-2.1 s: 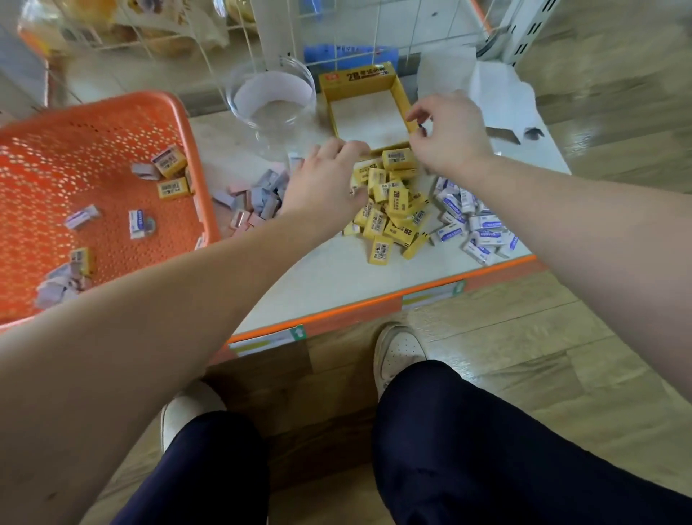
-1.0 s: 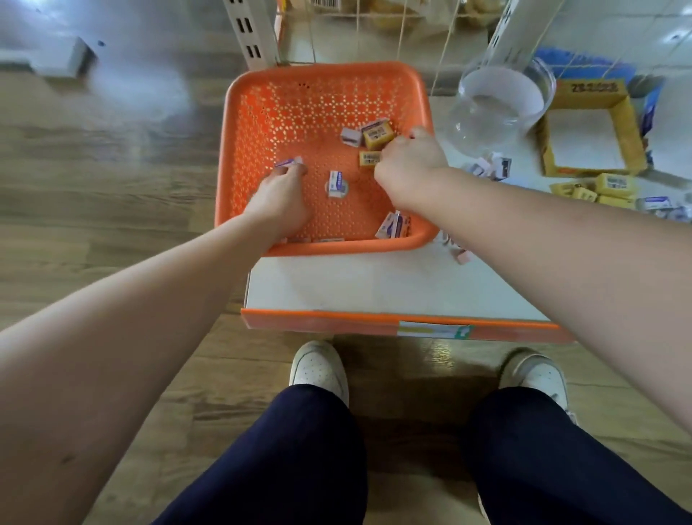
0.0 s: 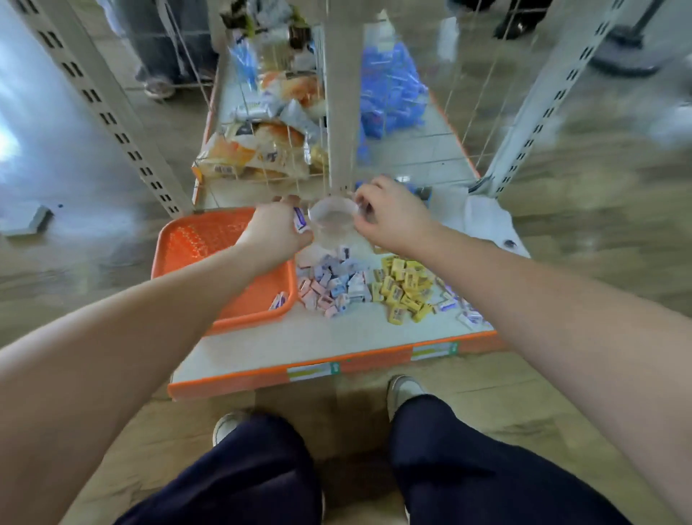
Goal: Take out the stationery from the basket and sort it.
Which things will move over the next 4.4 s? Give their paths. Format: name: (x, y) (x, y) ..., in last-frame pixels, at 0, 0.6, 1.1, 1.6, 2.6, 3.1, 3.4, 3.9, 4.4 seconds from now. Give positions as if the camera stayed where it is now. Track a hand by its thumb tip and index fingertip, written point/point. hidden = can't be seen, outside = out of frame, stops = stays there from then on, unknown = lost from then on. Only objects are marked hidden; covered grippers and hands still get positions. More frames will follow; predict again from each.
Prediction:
white and blue eraser: (299, 219) (449, 266) (453, 249) (451, 270) hidden hidden hidden hidden hidden
white and blue eraser: hidden (521, 266) (490, 265) (482, 271) hidden hidden hidden hidden hidden
white and blue eraser: (279, 301) (279, 301) (279, 301) (279, 301) (279, 301) (279, 301) (279, 301) (266, 300) (252, 298)
left hand: (308, 232)/(297, 211) (454, 285)/(453, 256) (456, 264)/(455, 238) (457, 279)/(455, 249) (242, 307)/(237, 274) (190, 317)/(191, 299) unknown
right hand: (358, 211)/(357, 204) (508, 271)/(510, 255) (478, 270)/(487, 253) (479, 275)/(481, 261) (291, 289)/(281, 257) (262, 298)/(251, 286) unknown

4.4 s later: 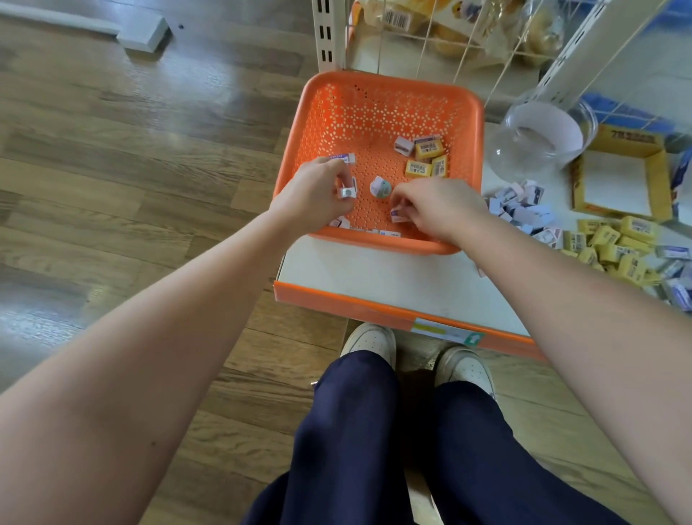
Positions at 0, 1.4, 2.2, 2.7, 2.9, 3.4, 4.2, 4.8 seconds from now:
white pencil sharpener: (347, 192) (538, 197) hidden hidden hidden hidden hidden hidden
white and blue eraser: (399, 213) (619, 226) outside hidden hidden hidden hidden hidden
white and blue cardboard box: (683, 186) (683, 186) (683, 186) (683, 186) (683, 186) (683, 186) (683, 186) outside
left hand: (347, 203)/(348, 188) (542, 203)/(555, 172) (613, 245)/(641, 193) (646, 294)/(636, 232) (646, 287)/(636, 231) (651, 281)/(640, 238) outside/(691, 198) outside
right hand: (403, 200)/(389, 198) (619, 240)/(620, 225) outside (678, 291)/outside (674, 287)/outside (684, 284)/outside (681, 280)/outside (679, 284)/outside

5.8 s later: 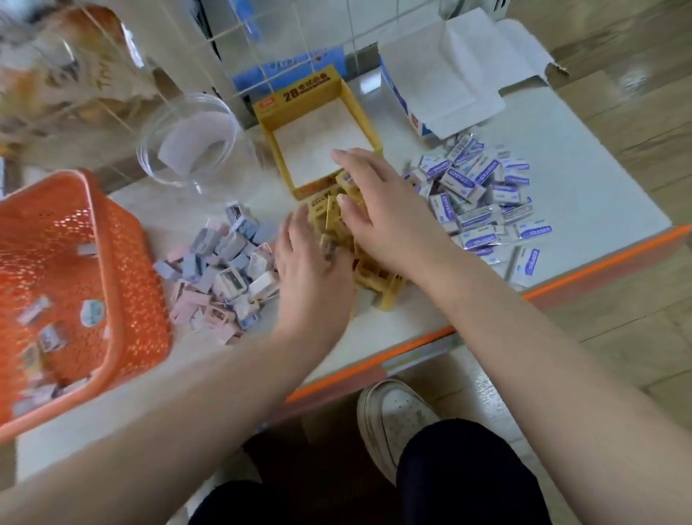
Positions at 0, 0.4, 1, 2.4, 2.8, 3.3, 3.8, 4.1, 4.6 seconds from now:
pile of yellow erasers: (351, 240) (351, 234) (366, 222) (362, 211) stops
pile of white and blue erasers: (481, 206) (481, 206) (509, 198) (471, 180) stops
yellow eraser: (31, 358) (31, 358) (31, 358) (31, 358) hidden hidden hidden (61, 340) outside
white and blue eraser: (123, 328) (123, 328) (123, 328) (123, 328) (123, 328) (123, 328) (133, 320) (133, 319) (79, 302)
left hand: (335, 243)/(303, 194) (368, 274)/(321, 223) (386, 264)/(341, 212) (89, 356)/(57, 249) outside outside/(17, 341) (47, 349)/(38, 315) (56, 356)/(56, 329) (9, 332)/outside
right hand: (342, 192)/(336, 146) (356, 205)/(349, 168) (455, 115)/(408, 119) (162, 296)/(154, 225) outside (97, 336)/(78, 302) (130, 319)/(141, 307) (134, 312)/(140, 302) (73, 305)/(75, 282)

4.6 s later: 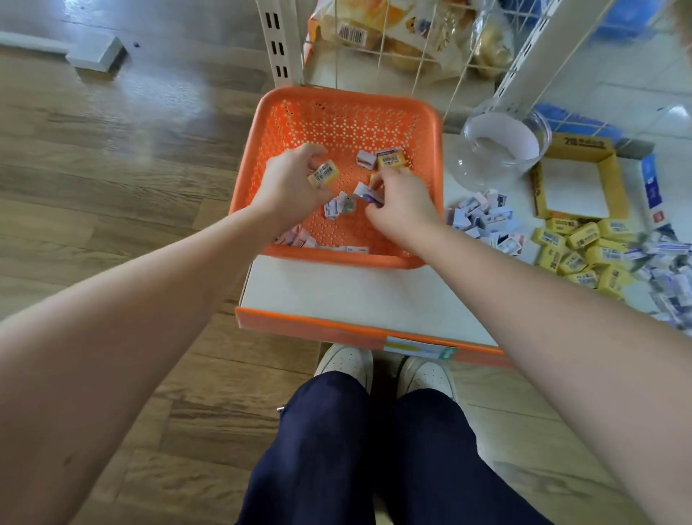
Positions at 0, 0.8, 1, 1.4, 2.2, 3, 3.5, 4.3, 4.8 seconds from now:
yellow eraser: (323, 174) (628, 270) (622, 274) (580, 240) hidden hidden hidden hidden hidden
white and blue eraser: (368, 195) outside outside outside hidden hidden hidden hidden hidden
white and blue eraser: (300, 176) (300, 176) (300, 176) (300, 176) hidden (311, 179) (334, 181) (562, 259) (573, 260)
yellow eraser: (378, 182) (378, 182) (378, 182) (378, 182) (378, 182) (365, 183) (392, 173) (632, 256) (635, 257)
left hand: (328, 188)/(324, 150) (618, 277)/(629, 253) (611, 275)/(623, 254) (574, 239)/(589, 218) (327, 202)/(318, 171) (307, 185)/(304, 180) (335, 187)/(332, 168) (568, 269)/(571, 249) (573, 268)/(574, 252)
right hand: (374, 196)/(374, 180) outside outside outside (382, 188)/(378, 174) (363, 202)/(372, 169) (389, 181)/(389, 151) (637, 270)/(636, 237) (623, 251)/(627, 223)

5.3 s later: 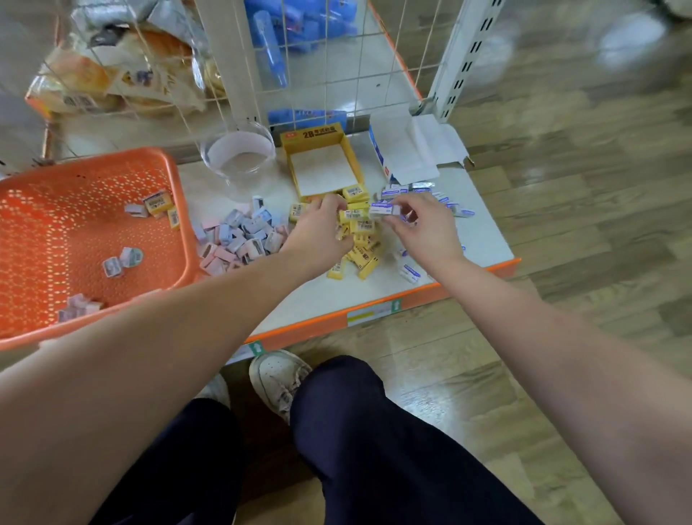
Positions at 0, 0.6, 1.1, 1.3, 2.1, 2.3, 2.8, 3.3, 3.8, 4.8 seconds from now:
white pencil sharpener: hidden hidden hidden hidden (107, 309) (111, 307) (98, 289) (87, 281) (81, 281) (57, 272)
left hand: (351, 233)/(346, 206) (334, 269)/(342, 244) (137, 266)/(146, 233) (74, 279)/(73, 250) (100, 318)/(95, 293) (106, 320)/(97, 296) (96, 301)/(90, 286) (91, 290)/(78, 282) (85, 288)/(74, 275) (56, 278)/(48, 268)
right hand: (388, 217)/(391, 203) (394, 228)/(393, 209) (222, 220)/(219, 201) (157, 241)/(150, 223) (153, 302)/(138, 280) (152, 305)/(139, 280) (142, 298)/(147, 279) (141, 293)/(136, 281) (132, 298)/(140, 286) (109, 277)/(104, 267)

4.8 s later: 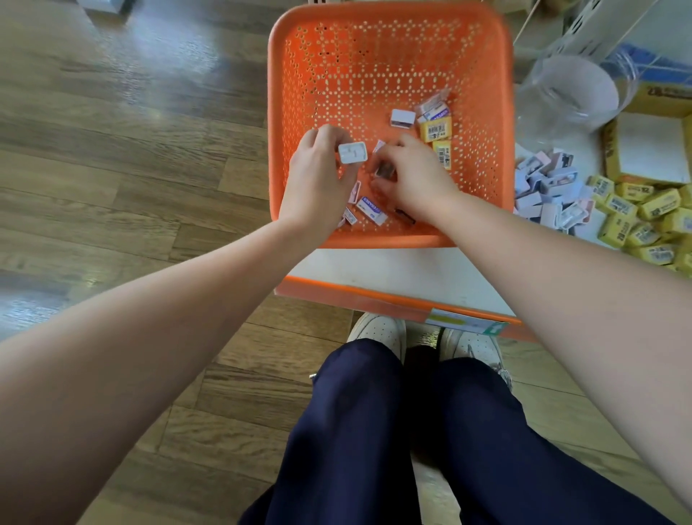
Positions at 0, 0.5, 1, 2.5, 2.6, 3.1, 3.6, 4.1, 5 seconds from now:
orange plastic basket: (391, 126) (396, 134) (396, 134) (388, 137) (385, 138) (387, 136) (378, 142) (396, 135) (396, 135)
white pencil sharpener: (353, 153) (419, 138) (549, 184) (527, 202) (527, 202) (527, 202) (527, 202) (527, 202) hidden
pale blue pencil sharpener: (384, 170) (541, 157) (613, 189) hidden hidden hidden hidden hidden hidden
pink pencil sharpener: (355, 192) hidden hidden (350, 195) (351, 189) (356, 188) (364, 168) (528, 145) hidden
lavender pencil sharpener: (402, 118) (402, 118) (402, 118) (402, 118) (402, 118) (382, 133) (419, 124) (617, 128) (612, 155)
left hand: (351, 159)/(345, 145) (425, 149)/(416, 125) (558, 182)/(557, 157) (344, 199)/(347, 186) (351, 197)/(344, 180) (353, 194)/(346, 177) (371, 183)/(355, 163) (545, 157)/(538, 116) (457, 153)/(458, 115)
right hand: (375, 177)/(370, 165) (516, 169)/(502, 149) (584, 195)/(577, 172) (380, 209)/(372, 176) (383, 210)/(376, 181) (386, 133)/(381, 122) (420, 129)/(408, 117) (598, 131)/(583, 120) (575, 155)/(559, 129)

